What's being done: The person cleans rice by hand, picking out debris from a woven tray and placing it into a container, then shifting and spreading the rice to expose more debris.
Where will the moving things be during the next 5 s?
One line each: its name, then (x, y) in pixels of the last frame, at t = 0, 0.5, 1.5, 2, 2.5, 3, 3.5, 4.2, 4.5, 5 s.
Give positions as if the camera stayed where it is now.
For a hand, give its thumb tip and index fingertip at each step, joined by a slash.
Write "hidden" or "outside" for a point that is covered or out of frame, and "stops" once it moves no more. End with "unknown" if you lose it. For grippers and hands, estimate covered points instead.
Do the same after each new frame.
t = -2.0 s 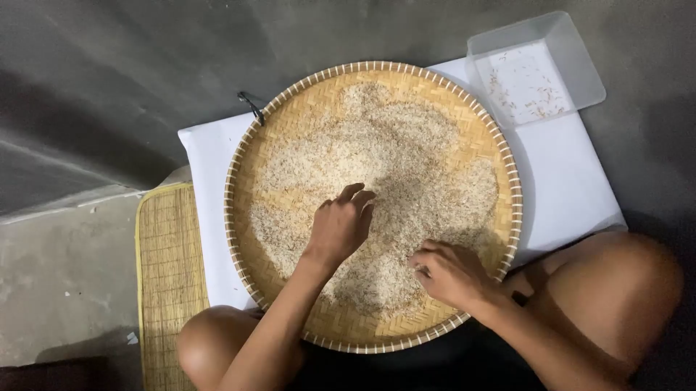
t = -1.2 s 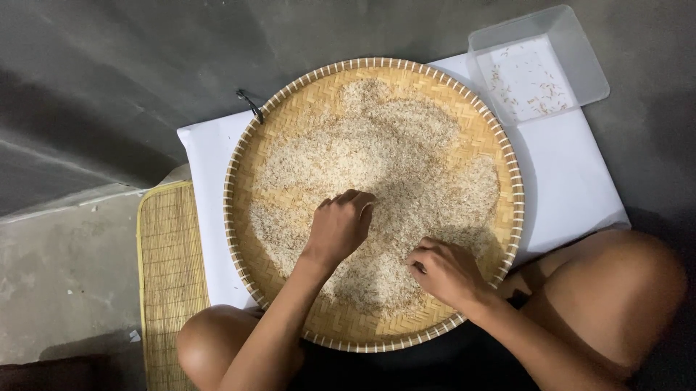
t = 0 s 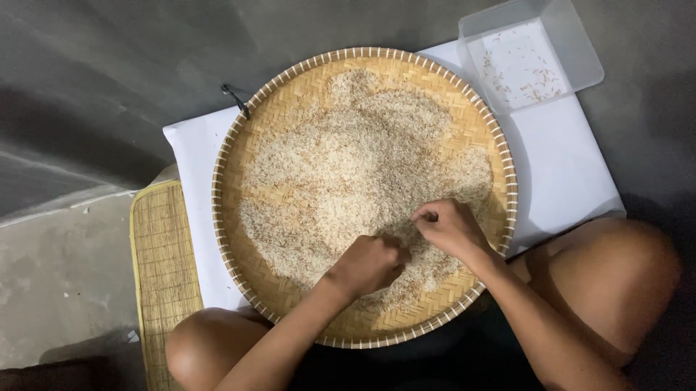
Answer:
left hand: (401, 266)/(400, 263) (397, 269)/(392, 268) (358, 196)/(361, 211) (353, 197)/(358, 212) (364, 226)/(371, 224) (366, 227)/(371, 228) (334, 183)/(334, 194) stops
right hand: (420, 223)/(414, 222) (420, 223)/(413, 221) (397, 220)/(392, 212) (392, 216)/(393, 215) (415, 191)/(410, 197) (415, 189)/(410, 197) (392, 241)/(381, 236) (385, 232)/(381, 233) (403, 224)/(398, 220) (388, 242)/(381, 238)

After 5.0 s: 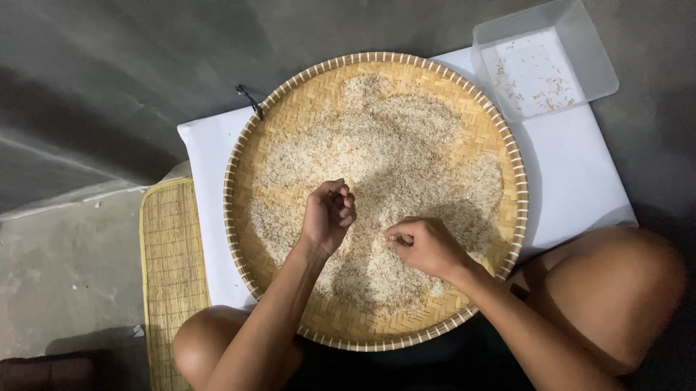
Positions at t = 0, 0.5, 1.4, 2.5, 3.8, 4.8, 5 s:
left hand: (341, 180)/(341, 190) (338, 181)/(340, 190) (372, 242)/(383, 242) (342, 196)/(351, 193) (345, 182)/(351, 190) (528, 7)/outside (511, 18)/(533, 16)
right hand: (394, 243)/(387, 239) (390, 244)/(387, 243) (419, 193)/(425, 209) (406, 246)/(396, 236) (417, 206)/(418, 212) (567, 28)/(555, 14) (566, 33)/(550, 20)

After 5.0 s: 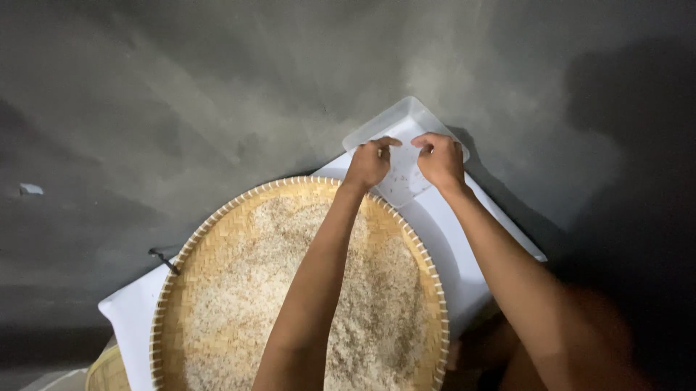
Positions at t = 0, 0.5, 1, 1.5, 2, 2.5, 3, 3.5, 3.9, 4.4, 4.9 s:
pile of white rice grains: (307, 304) (307, 304) (321, 307) (324, 317) (328, 323) (325, 328) (326, 319) (314, 336) (304, 350) (324, 330) (322, 332)
left hand: (383, 153)/(398, 147) (349, 205)/(359, 197) (334, 375)/(317, 323) (291, 335)/(280, 294) (232, 353)/(214, 312) (259, 307)/(264, 288) (280, 294)/(284, 289) (266, 293)/(277, 309) (250, 311)/(274, 319) (301, 341)/(304, 331) (276, 346)/(274, 327)
right hand: (428, 150)/(413, 145) (396, 199)/(381, 197) (351, 364)/(317, 324) (343, 315)/(301, 289) (363, 257)/(346, 239) (315, 292)/(319, 265) (298, 280)/(313, 265) (280, 291)/(291, 298) (272, 296)/(273, 306) (327, 320)/(318, 311) (334, 321)/(336, 294)

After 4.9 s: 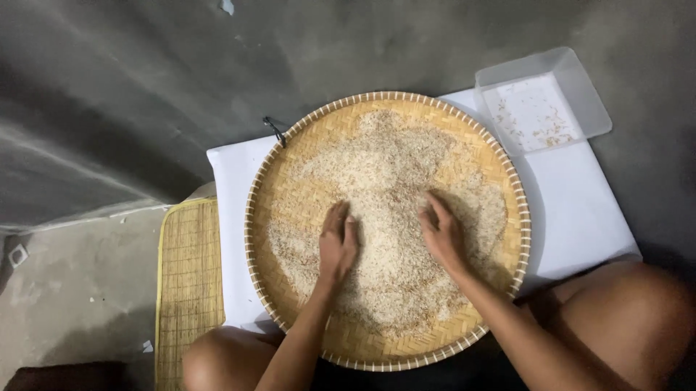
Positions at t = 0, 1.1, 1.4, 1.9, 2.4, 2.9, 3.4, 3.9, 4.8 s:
left hand: (351, 215)/(349, 202) (364, 186)/(372, 184) (366, 171)/(376, 185) (372, 184)/(384, 194) (324, 164)/(310, 151) (353, 150)/(361, 144) (366, 174)/(374, 179) (370, 150)/(376, 164) (403, 288)/(406, 247)
right hand: (416, 211)/(420, 192) (400, 174)/(427, 182) (395, 162)/(397, 184) (394, 190)/(391, 199) (433, 159)/(440, 134) (407, 155)/(402, 149) (397, 174)/(397, 174) (381, 155)/(382, 161) (418, 284)/(400, 249)

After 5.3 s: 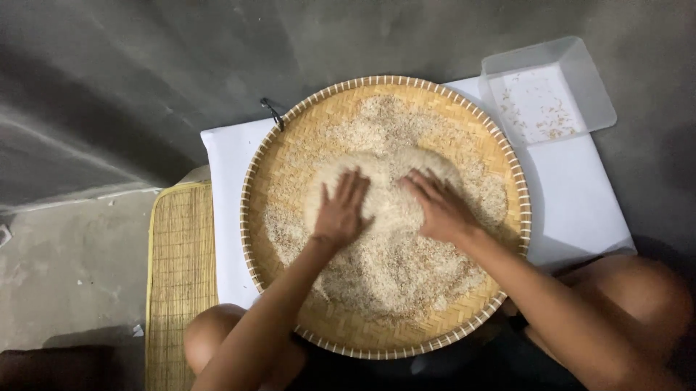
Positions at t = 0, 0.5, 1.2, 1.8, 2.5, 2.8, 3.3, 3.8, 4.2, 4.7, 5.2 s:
left hand: (373, 216)/(369, 178) (359, 218)/(370, 214) (380, 223)/(384, 220) (390, 218)/(402, 222) (375, 197)/(380, 219) (378, 200)/(383, 221) (375, 201)/(381, 219) (377, 199)/(384, 218) (378, 201)/(384, 220) (377, 202)/(383, 217) (389, 257)/(391, 261)
right hand: (428, 224)/(400, 173) (438, 211)/(416, 203) (431, 257)/(427, 257) (415, 240)/(410, 239) (428, 248)/(423, 249) (423, 252)/(419, 256) (418, 245)/(415, 246) (437, 246)/(428, 246) (426, 250)/(421, 250) (415, 235)/(412, 239) (437, 234)/(429, 241)

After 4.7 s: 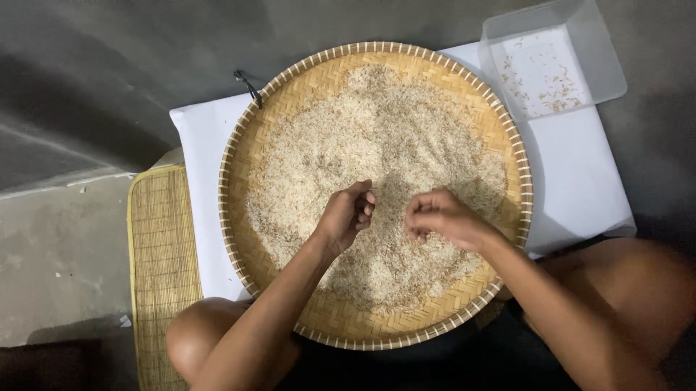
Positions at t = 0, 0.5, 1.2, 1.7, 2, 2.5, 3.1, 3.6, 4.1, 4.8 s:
left hand: (369, 183)/(375, 200) (382, 241)/(384, 245) (380, 250)/(382, 253) (364, 197)/(373, 196) (369, 200)/(382, 193) (364, 197)/(378, 188) stops
right hand: (408, 219)/(405, 222) (432, 217)/(423, 224) (437, 220)/(427, 226) (426, 231)/(420, 232) (427, 233)/(426, 235) (422, 221)/(418, 225) (421, 232)/(413, 231) (415, 233)/(414, 235) (423, 219)/(414, 222) (425, 243)/(419, 242)

